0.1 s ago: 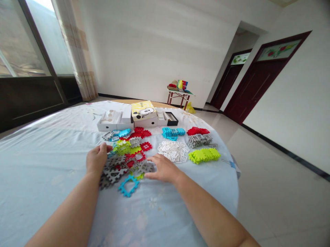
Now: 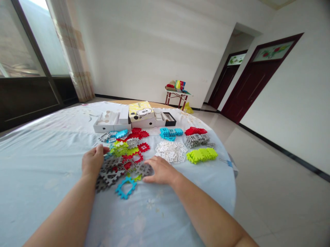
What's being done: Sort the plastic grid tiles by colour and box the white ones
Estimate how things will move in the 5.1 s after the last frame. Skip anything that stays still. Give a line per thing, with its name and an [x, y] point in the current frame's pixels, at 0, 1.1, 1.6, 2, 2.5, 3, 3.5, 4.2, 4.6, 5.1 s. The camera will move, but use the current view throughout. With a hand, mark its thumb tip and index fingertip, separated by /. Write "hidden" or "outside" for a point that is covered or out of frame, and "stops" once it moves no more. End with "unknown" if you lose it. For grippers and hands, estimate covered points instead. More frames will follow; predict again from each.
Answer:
grey square tile: [141, 170] [195, 136] hidden hidden hidden hidden hidden hidden hidden hidden
lime green frame tile: [135, 176] [135, 176] [135, 176] [133, 175] [141, 160] [149, 165] [164, 153] [205, 151] hidden hidden
grey frame tile: hidden hidden hidden [129, 171] [132, 170] [130, 179] stops
left hand: [103, 147]/[108, 150] [102, 147]/[107, 150] [102, 147]/[108, 151] [102, 147]/[108, 151] [102, 147]/[108, 151] [103, 147]/[108, 150] [102, 147]/[107, 150] [102, 147]/[107, 150] [103, 146]/[107, 149] [120, 148]/[119, 143]
right hand: [144, 180]/[143, 165] [199, 135]/[201, 132] [171, 140]/[170, 136] [136, 176]/[137, 167] [145, 163]/[148, 160] [152, 168]/[150, 159] [163, 158]/[164, 149] [205, 146]/[208, 143] [166, 153]/[165, 152] [156, 170]/[153, 170]

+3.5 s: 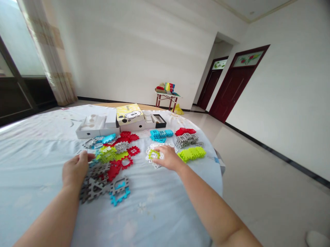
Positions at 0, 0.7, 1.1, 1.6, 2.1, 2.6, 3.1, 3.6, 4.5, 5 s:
lime green frame tile: [154, 155] [194, 150] hidden hidden hidden hidden hidden hidden hidden hidden
lime green tile: [105, 155] [105, 155] [105, 155] [106, 154] [103, 154] [154, 139] [195, 146] [195, 149] hidden hidden
left hand: [87, 154]/[93, 157] [86, 155]/[93, 157] [88, 153]/[93, 156] [107, 154]/[106, 149] [104, 156]/[102, 151] [153, 140]/[150, 138] [191, 145]/[193, 145] [182, 142]/[183, 139] [129, 168]/[125, 159] [132, 157]/[130, 145]
right hand: [154, 161]/[154, 151] [194, 145]/[197, 142] [157, 155]/[155, 154] [146, 173]/[144, 174] stops

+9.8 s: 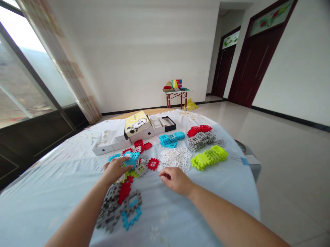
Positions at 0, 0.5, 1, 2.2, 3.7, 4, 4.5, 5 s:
solid blue tile: [132, 158] [146, 147] [158, 136] hidden hidden hidden hidden hidden
blue grid tile: hidden hidden hidden [133, 157] [139, 162] [139, 163] [164, 137] [177, 134]
right hand: [163, 178]/[159, 178] [161, 180]/[157, 179] [160, 181]/[156, 180] [160, 184]/[155, 184] [160, 184]/[155, 183] [160, 184]/[155, 182] [159, 184]/[155, 182] [159, 183]/[158, 186]

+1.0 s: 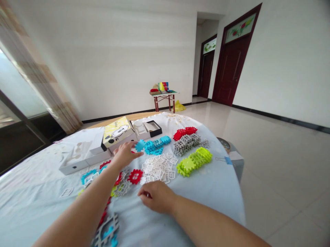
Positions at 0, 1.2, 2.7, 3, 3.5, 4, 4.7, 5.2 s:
blue grid tile: hidden [112, 172] [120, 177] [120, 179] [148, 144] [162, 140] hidden hidden
left hand: [142, 152]/[138, 143] [111, 166]/[108, 166] [121, 181]/[118, 173] [122, 184]/[119, 174] [149, 148]/[145, 140] [166, 137]/[161, 131] [101, 167]/[101, 166] [113, 173]/[111, 166]

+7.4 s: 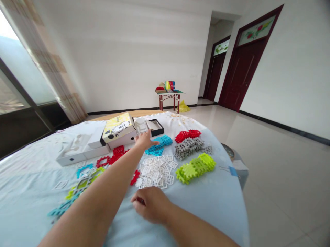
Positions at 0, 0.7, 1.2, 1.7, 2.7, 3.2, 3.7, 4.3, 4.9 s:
small white grid tile: hidden hidden hidden [95, 182] [122, 163] hidden hidden hidden hidden
small white grid tile: hidden hidden hidden hidden hidden hidden hidden [113, 180] [95, 166]
left hand: [158, 141]/[152, 131] [133, 184]/[137, 176] [115, 195]/[120, 191] [101, 181]/[104, 177] [118, 167]/[122, 165] [132, 167]/[133, 161] [110, 184]/[115, 176] [113, 182]/[113, 183] [88, 169]/[94, 173]
right hand: [136, 205]/[131, 204] [137, 204]/[132, 204] [137, 205]/[132, 205] [136, 205]/[132, 207] [137, 203]/[133, 204] [138, 204]/[134, 205] [137, 205]/[133, 203] [134, 206]/[132, 205] [133, 210]/[131, 211]

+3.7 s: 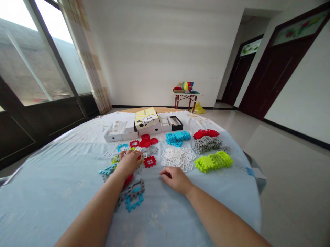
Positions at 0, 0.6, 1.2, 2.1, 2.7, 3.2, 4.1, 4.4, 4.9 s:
small white grid tile: hidden [144, 156] [134, 142] hidden hidden hidden hidden hidden hidden
left hand: [142, 159]/[144, 155] [144, 158]/[143, 159] [131, 143]/[133, 148] [130, 150]/[130, 149] [125, 165]/[123, 161] [135, 153]/[133, 155] [135, 154]/[133, 154] [137, 159]/[137, 157] [136, 156]/[136, 160]

